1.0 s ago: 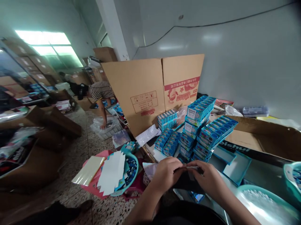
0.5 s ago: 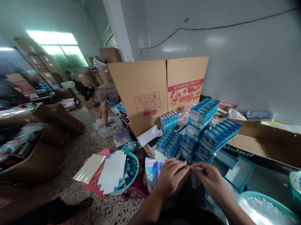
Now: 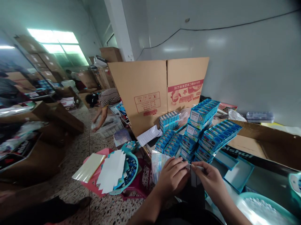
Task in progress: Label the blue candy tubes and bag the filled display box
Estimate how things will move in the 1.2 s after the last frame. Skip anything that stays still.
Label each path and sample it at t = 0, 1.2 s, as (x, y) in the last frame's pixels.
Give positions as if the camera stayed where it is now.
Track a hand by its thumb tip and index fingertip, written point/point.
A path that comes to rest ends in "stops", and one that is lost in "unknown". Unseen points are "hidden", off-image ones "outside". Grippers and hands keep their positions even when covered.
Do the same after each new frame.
holographic label backing sheet: (176, 178) (257, 209)
small white label strip: (193, 177) (170, 156)
left hand: (188, 175)/(189, 171) (169, 152)/(164, 149)
right hand: (191, 165)/(190, 166) outside

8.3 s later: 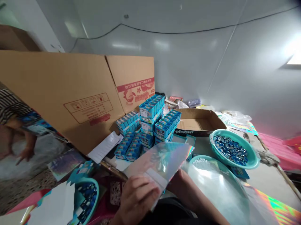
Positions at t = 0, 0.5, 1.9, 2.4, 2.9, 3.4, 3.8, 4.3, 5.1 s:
holographic label backing sheet: (160, 164) (145, 163) (147, 185) (151, 184) (152, 182) (156, 184) (156, 181) (155, 184) (149, 166)
small white label strip: hidden hidden hidden hidden (162, 182) (161, 179) (160, 176) (158, 177) (159, 170)
left hand: (151, 187)/(157, 188) (157, 197)/(159, 199) (150, 173)/(153, 172) (156, 179)/(155, 175) (157, 177)/(157, 170) (155, 175)/(154, 172) (154, 174)/(154, 172) (152, 174)/(153, 174) (152, 168)/(156, 161)
right hand: (178, 168)/(165, 164) (166, 173)/(162, 175) (158, 174)/(151, 170) (159, 174)/(155, 178) (157, 170)/(157, 175) (158, 169)/(154, 166) (160, 174)/(156, 173) (156, 172)/(155, 177) (157, 162)/(158, 167)

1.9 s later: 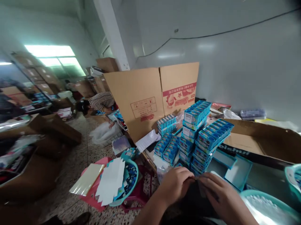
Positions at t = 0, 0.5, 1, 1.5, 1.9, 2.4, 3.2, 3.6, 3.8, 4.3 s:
holographic label backing sheet: (184, 191) (188, 191) (190, 190) (194, 194) (195, 192) (193, 194) (188, 172) (189, 172) (193, 173) outside
small white label strip: hidden hidden (206, 195) (206, 193) (205, 189) (203, 188) (203, 181) (204, 180) (206, 177) (175, 175)
left hand: (193, 179)/(196, 180) (199, 189)/(197, 184) (201, 188)/(199, 180) (199, 185)/(196, 180) (197, 183)/(197, 181) (194, 182)/(197, 183) (195, 176)/(200, 170) (198, 181)/(201, 180) (194, 181)/(195, 182) (174, 170)/(169, 172)
right hand: (202, 185)/(194, 177) (203, 186)/(198, 187) (201, 180)/(200, 185) (203, 180)/(198, 175) (205, 186)/(200, 183) (201, 182)/(199, 187) (203, 172)/(202, 178) (205, 172)/(205, 180) (217, 176)/(217, 183) outside

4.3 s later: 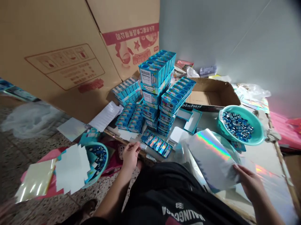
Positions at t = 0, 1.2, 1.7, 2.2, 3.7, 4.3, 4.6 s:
holographic label backing sheet: (214, 159) (210, 149) stops
small white label strip: (142, 146) (142, 136) (143, 138) (143, 138) hidden hidden hidden
left hand: (139, 143)/(135, 145) (134, 138)/(137, 140) (137, 142)/(140, 143) unknown
right hand: (233, 165)/(232, 166) (143, 132)/(145, 133) (146, 134)/(147, 135) (148, 135)/(146, 133) (203, 182)/(205, 173) (199, 176)/(207, 170) (202, 177)/(206, 169)

